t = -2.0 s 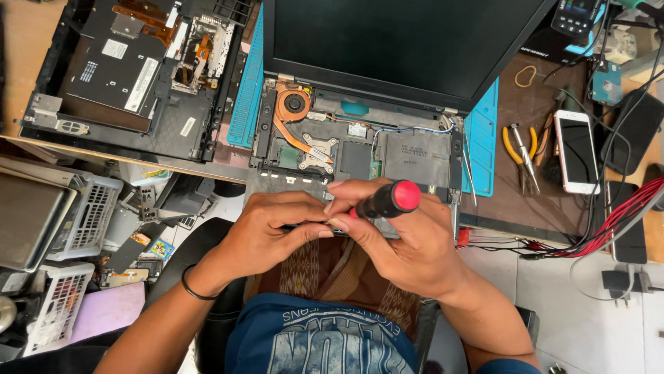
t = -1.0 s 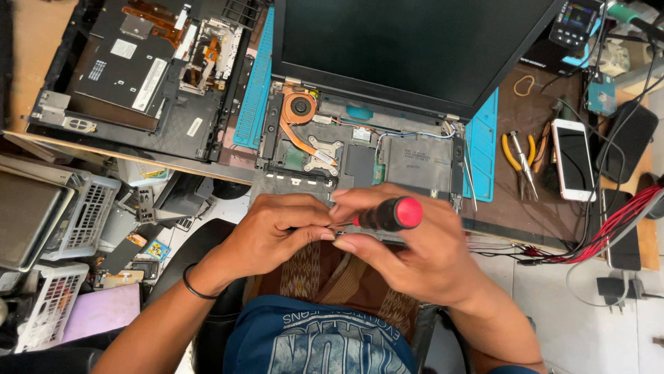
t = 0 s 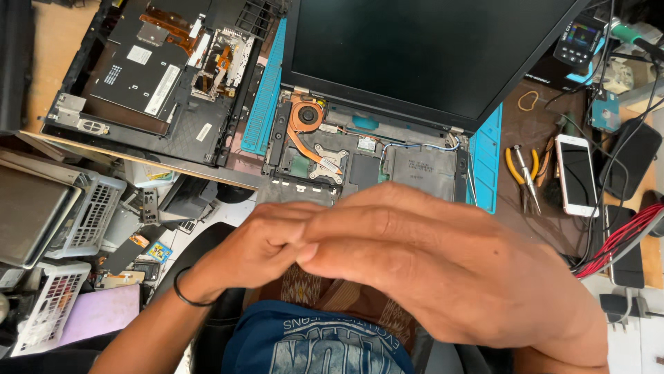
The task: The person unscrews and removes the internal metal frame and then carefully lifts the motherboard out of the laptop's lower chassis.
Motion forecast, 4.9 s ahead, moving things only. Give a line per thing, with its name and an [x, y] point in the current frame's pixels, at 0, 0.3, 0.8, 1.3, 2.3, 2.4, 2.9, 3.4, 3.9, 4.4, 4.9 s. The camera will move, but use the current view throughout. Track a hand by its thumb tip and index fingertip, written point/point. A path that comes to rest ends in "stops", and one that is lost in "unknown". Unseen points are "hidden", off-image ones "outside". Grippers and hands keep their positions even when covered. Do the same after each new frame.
red and black screwdriver: [366, 243] [360, 249] [365, 230] [356, 210] [492, 195] [495, 191] [463, 177] [355, 182] [273, 194] hidden hidden
left hand: [318, 254]/[332, 256] [344, 255]/[334, 251] [341, 245]/[344, 245] [337, 240]/[332, 238] [321, 259]/[333, 226] [325, 249]/[330, 236] [330, 225]/[334, 215] [288, 230]/[301, 209] [260, 234]/[266, 229] [250, 244]/[257, 233] [231, 240]/[243, 240]
right hand: [367, 279]/[307, 261] [324, 310]/[339, 211] [336, 262]/[360, 187] [326, 256]/[342, 193] [467, 203]/[509, 163] [475, 198]/[518, 160] [440, 182]/[480, 159] [313, 206]/[349, 159] [241, 220]/[258, 150] [193, 263]/[188, 193] [186, 284]/[245, 225]

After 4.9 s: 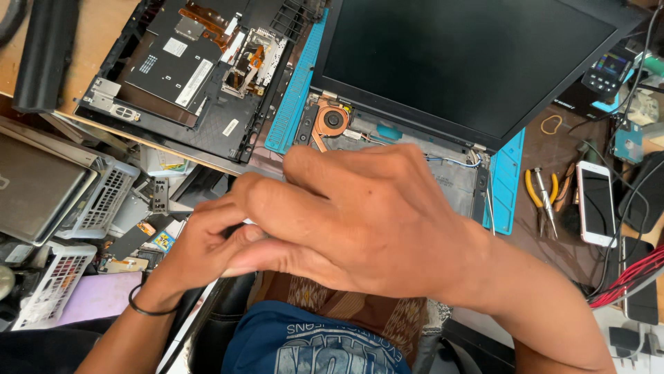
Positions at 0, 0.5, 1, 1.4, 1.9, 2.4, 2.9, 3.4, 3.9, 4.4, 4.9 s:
red and black screwdriver: hidden hidden hidden hidden hidden hidden [278, 187] [315, 168] [297, 170] [328, 184] [413, 177]
left hand: [257, 236]/[265, 237] [281, 271]/[249, 252] [250, 211]/[249, 189] [251, 207]/[249, 195] [245, 214]/[242, 213] [271, 249]/[265, 255] [285, 223]/[269, 218] [290, 222]/[285, 214] [282, 218]/[281, 218] [277, 253]/[256, 230] [283, 233]/[284, 225]
right hand: [235, 275]/[291, 222] [241, 209]/[279, 219] [276, 199]/[257, 231] [213, 298]/[301, 239] [291, 252]/[280, 253] [219, 267]/[277, 233] [261, 228]/[259, 168] [267, 197]/[294, 90] [259, 214]/[281, 132] [298, 202]/[324, 140] [412, 172]/[478, 127]

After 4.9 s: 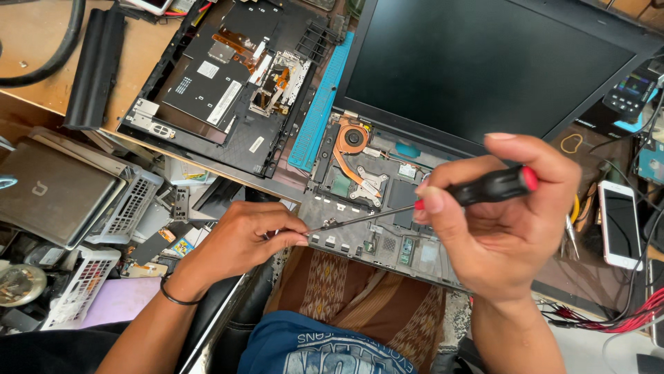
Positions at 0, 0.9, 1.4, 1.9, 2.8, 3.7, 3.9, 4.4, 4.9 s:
red and black screwdriver: [436, 202] [473, 257] [561, 253] [640, 269] [643, 269] outside outside outside outside
left hand: [305, 247]/[307, 240] [354, 252]/[359, 242] [417, 297]/[439, 286] [508, 350]/[503, 364] [464, 252]/[450, 247] [435, 260]/[447, 242] [447, 254]/[452, 236] [380, 55]/[373, 17] [354, 53]/[345, 82]
right hand: [434, 196]/[499, 158] [490, 265]/[546, 253] [599, 256]/[658, 249] outside/[662, 302] [614, 273]/[622, 257] outside/[655, 245] outside/[647, 209] [660, 200]/[634, 201] [636, 180]/[615, 184]

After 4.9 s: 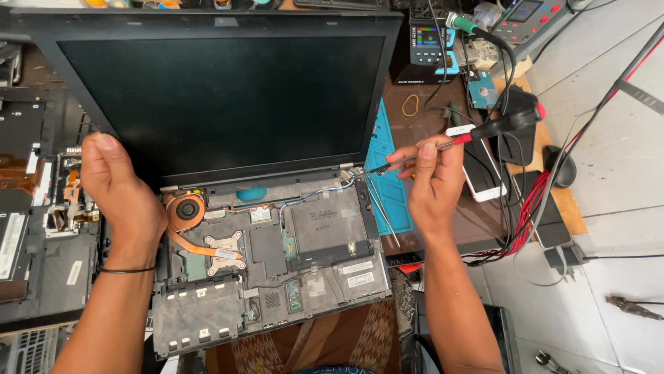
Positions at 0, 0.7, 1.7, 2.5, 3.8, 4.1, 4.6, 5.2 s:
red and black screwdriver: [462, 139] [474, 156] [248, 134] [102, 129] outside outside outside outside
open, partly disassembled laptop: [261, 188] [261, 187] [254, 190] [249, 195] stops
left hand: [102, 142]/[120, 171] [104, 144]/[122, 165] [114, 182]/[118, 149] [123, 197]/[123, 161] [138, 197]/[146, 189] [141, 198]/[146, 194] [144, 198]/[144, 199] [150, 199]/[141, 206]
right hand: [432, 151]/[424, 156] [443, 166]/[435, 170] [218, 164]/[221, 164] [93, 163]/[98, 166] outside outside outside outside

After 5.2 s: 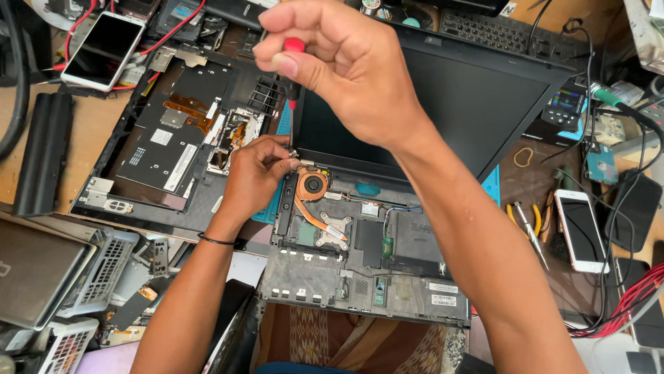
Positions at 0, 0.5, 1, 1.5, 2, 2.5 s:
right hand: [280, 66]/[273, 28] [274, 75]/[273, 43] [274, 79]/[256, 59] [288, 79]/[271, 33] [283, 75]/[261, 42] [281, 84]/[266, 37]

